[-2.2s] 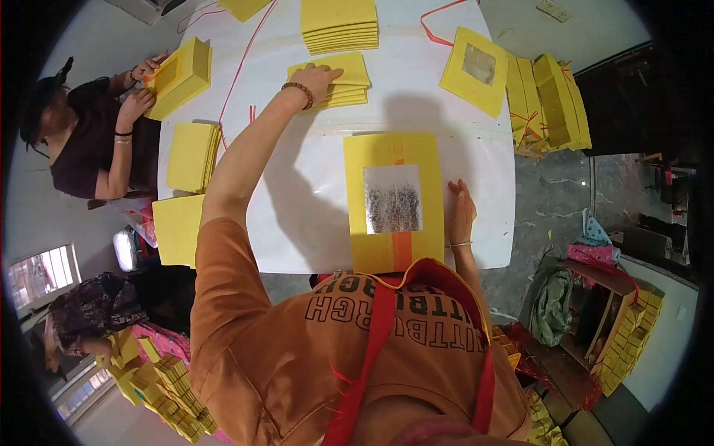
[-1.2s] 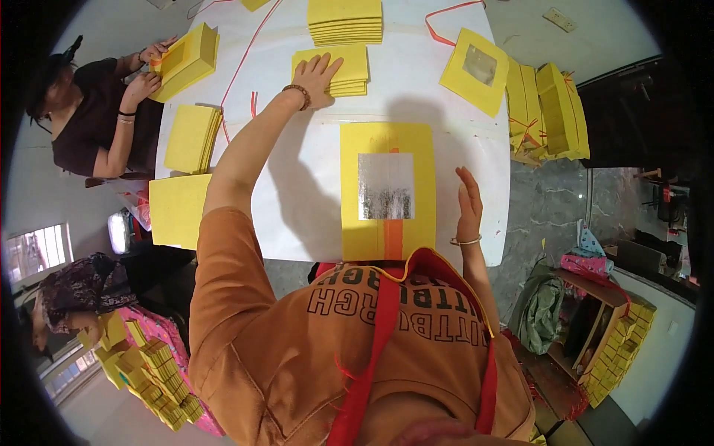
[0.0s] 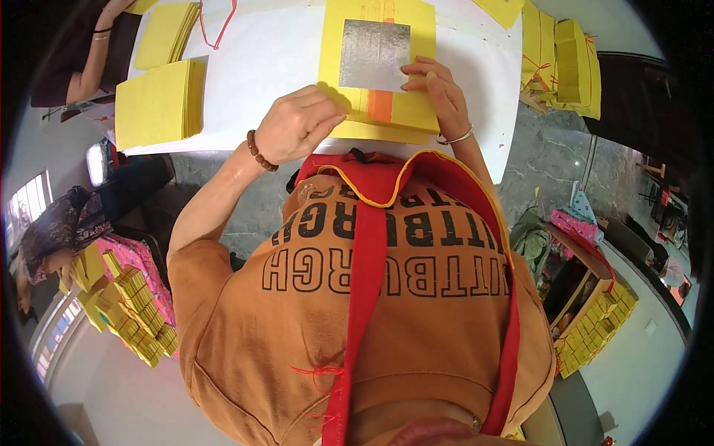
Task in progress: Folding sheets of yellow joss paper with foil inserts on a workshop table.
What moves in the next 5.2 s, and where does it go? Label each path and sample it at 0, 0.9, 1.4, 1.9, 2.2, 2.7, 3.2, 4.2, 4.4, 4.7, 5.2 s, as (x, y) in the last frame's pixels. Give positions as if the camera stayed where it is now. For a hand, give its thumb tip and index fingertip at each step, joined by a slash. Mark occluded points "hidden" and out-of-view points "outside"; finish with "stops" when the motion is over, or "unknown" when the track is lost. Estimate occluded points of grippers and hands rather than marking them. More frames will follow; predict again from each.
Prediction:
yellow joss paper bundle with foil: (376, 60) (376, 57) (376, 57) (375, 57) (375, 57) (375, 60) (378, 72) (377, 80) stops
right hand: (428, 78)/(406, 87) (433, 76)/(405, 85) (449, 77)/(405, 85) (454, 75)/(405, 86) (455, 79)/(405, 86) (408, 99)/(403, 86) (418, 106)/(410, 98) (408, 89)/(418, 68) stops

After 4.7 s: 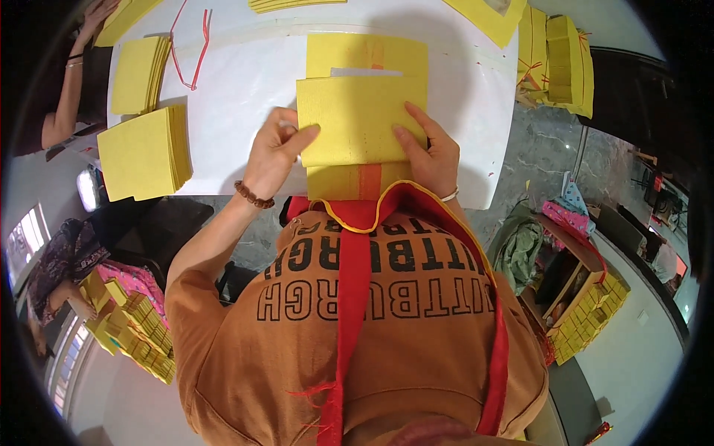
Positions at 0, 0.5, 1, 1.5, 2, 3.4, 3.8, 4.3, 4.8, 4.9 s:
yellow joss paper bundle with foil: (361, 120) (361, 120) (359, 121) (357, 116) (354, 118) outside hidden hidden hidden hidden
left hand: (310, 125)/(307, 120) (380, 148)/(380, 98) (356, 134)/(361, 95) (354, 153)/(343, 91) (351, 148)/(366, 109) outside (331, 166)/(344, 135) (335, 189)/(340, 175) (324, 169)/(324, 167) (324, 168)/(324, 167)
right hand: (398, 131)/(407, 109) (397, 134)/(409, 109) (356, 146)/(372, 92) (336, 150)/(348, 103) (400, 126)/(413, 86) (392, 144)/(393, 118) (388, 135)/(388, 116) (409, 127)/(389, 121) (424, 123)/(389, 122) (427, 123)/(389, 122)

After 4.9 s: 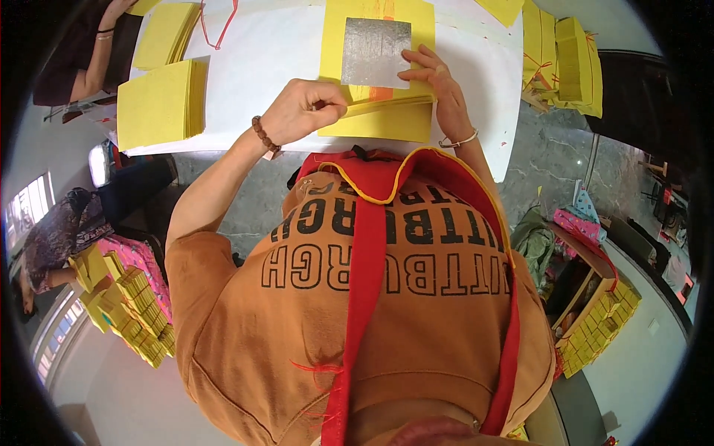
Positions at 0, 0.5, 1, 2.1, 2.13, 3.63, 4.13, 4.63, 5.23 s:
yellow joss paper bundle with foil: (377, 56) (377, 58) (382, 65) (381, 69) (381, 69) (381, 72) (381, 72) outside outside
left hand: (337, 111)/(336, 112) (338, 99)/(339, 104) (329, 98)/(352, 73) (342, 66)/(339, 72) (342, 65)/(340, 71) (356, 73)/(355, 34) (366, 112)/(371, 61) outside outside
right hand: (438, 70)/(402, 76) (411, 92)/(398, 77) (418, 100)/(404, 90) (413, 77)/(419, 60) (412, 75)/(418, 59) (355, 129)/(369, 81) (385, 124)/(405, 82) (486, 83)/(471, 61) (434, 92)/(428, 73)

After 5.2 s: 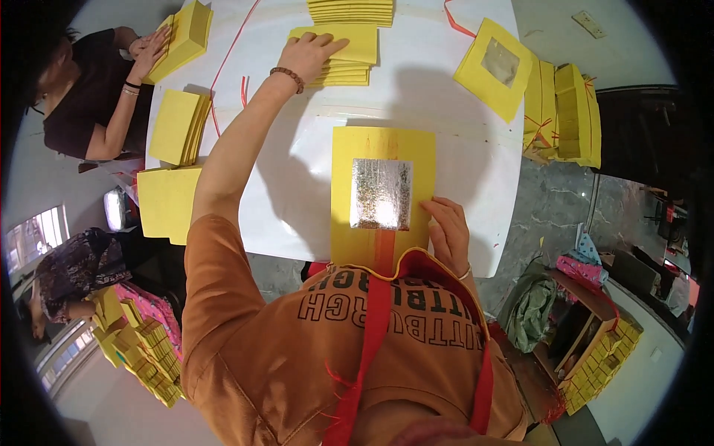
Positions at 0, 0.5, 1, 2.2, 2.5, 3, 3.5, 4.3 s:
yellow joss paper bundle with foil: (382, 196) (382, 196) (382, 196) (380, 192) (380, 191) (380, 192) (380, 191) (380, 220)
left hand: (320, 63)/(346, 41) (324, 78)/(346, 44) (324, 90)/(341, 58) (344, 243)/(341, 240) (341, 241)/(340, 239) (340, 237)/(340, 238) (340, 238)/(341, 236) (338, 251)/(339, 237)
right hand: (430, 222)/(426, 203) (424, 219)/(425, 201) (405, 224)/(405, 213) (433, 207)/(408, 209) (435, 208)/(408, 209) (442, 225)/(410, 208) (410, 222)/(408, 206) (413, 250)/(411, 241)

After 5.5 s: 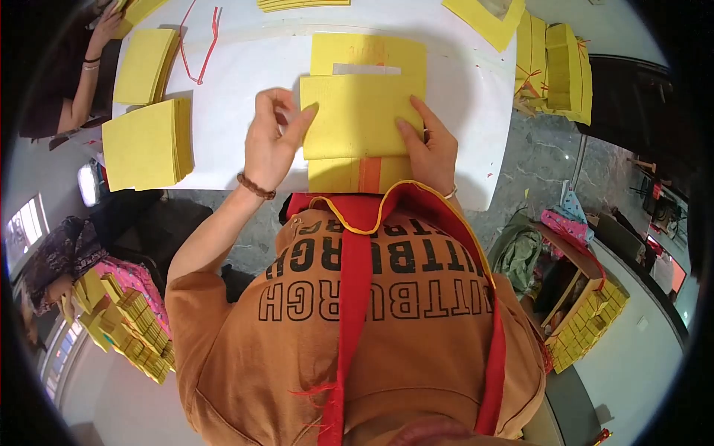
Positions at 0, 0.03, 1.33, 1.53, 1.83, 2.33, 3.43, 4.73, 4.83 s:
yellow joss paper bundle with foil: (363, 116) (364, 116) (360, 118) (364, 116) (356, 116) outside outside hidden hidden
left hand: (314, 118)/(306, 109) (315, 115)/(308, 98) (365, 160)/(357, 97) (369, 164)/(365, 101) (356, 143)/(366, 103) outside (301, 3)/outside (327, 165)/(325, 159) (326, 164)/(325, 157)
right hand: (401, 125)/(411, 105) (402, 125)/(412, 104) (349, 131)/(366, 89) (373, 129)/(397, 86) (401, 117)/(410, 79) (425, 119)/(423, 93) (401, 132)/(405, 105) (417, 125)/(388, 131) (419, 125)/(388, 130)

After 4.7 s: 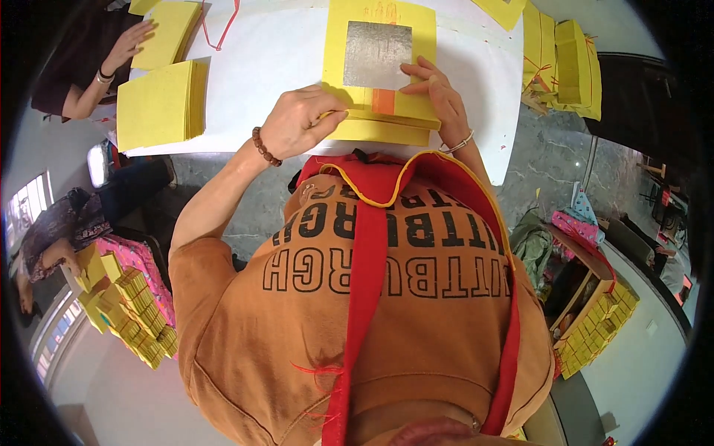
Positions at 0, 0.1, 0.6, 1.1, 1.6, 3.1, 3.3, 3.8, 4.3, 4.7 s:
yellow joss paper bundle with foil: (379, 59) (378, 58) (379, 57) (379, 58) (378, 57) (379, 80) (378, 77) stops
left hand: (340, 115)/(339, 110) (340, 113)/(339, 108) (334, 110)/(335, 110) (335, 109)/(335, 113) (335, 110)/(335, 114) (335, 109)/(337, 99) (334, 82)/(338, 82) (336, 77)/(338, 78) (337, 72)/(330, 80) (402, 102)/(410, 61)
right hand: (430, 81)/(402, 90) (432, 81)/(402, 90) (434, 79)/(402, 88) (437, 79)/(402, 88) (442, 80)/(403, 88) (412, 122)/(409, 107) (411, 94)/(414, 82) (411, 89)/(422, 70) stops

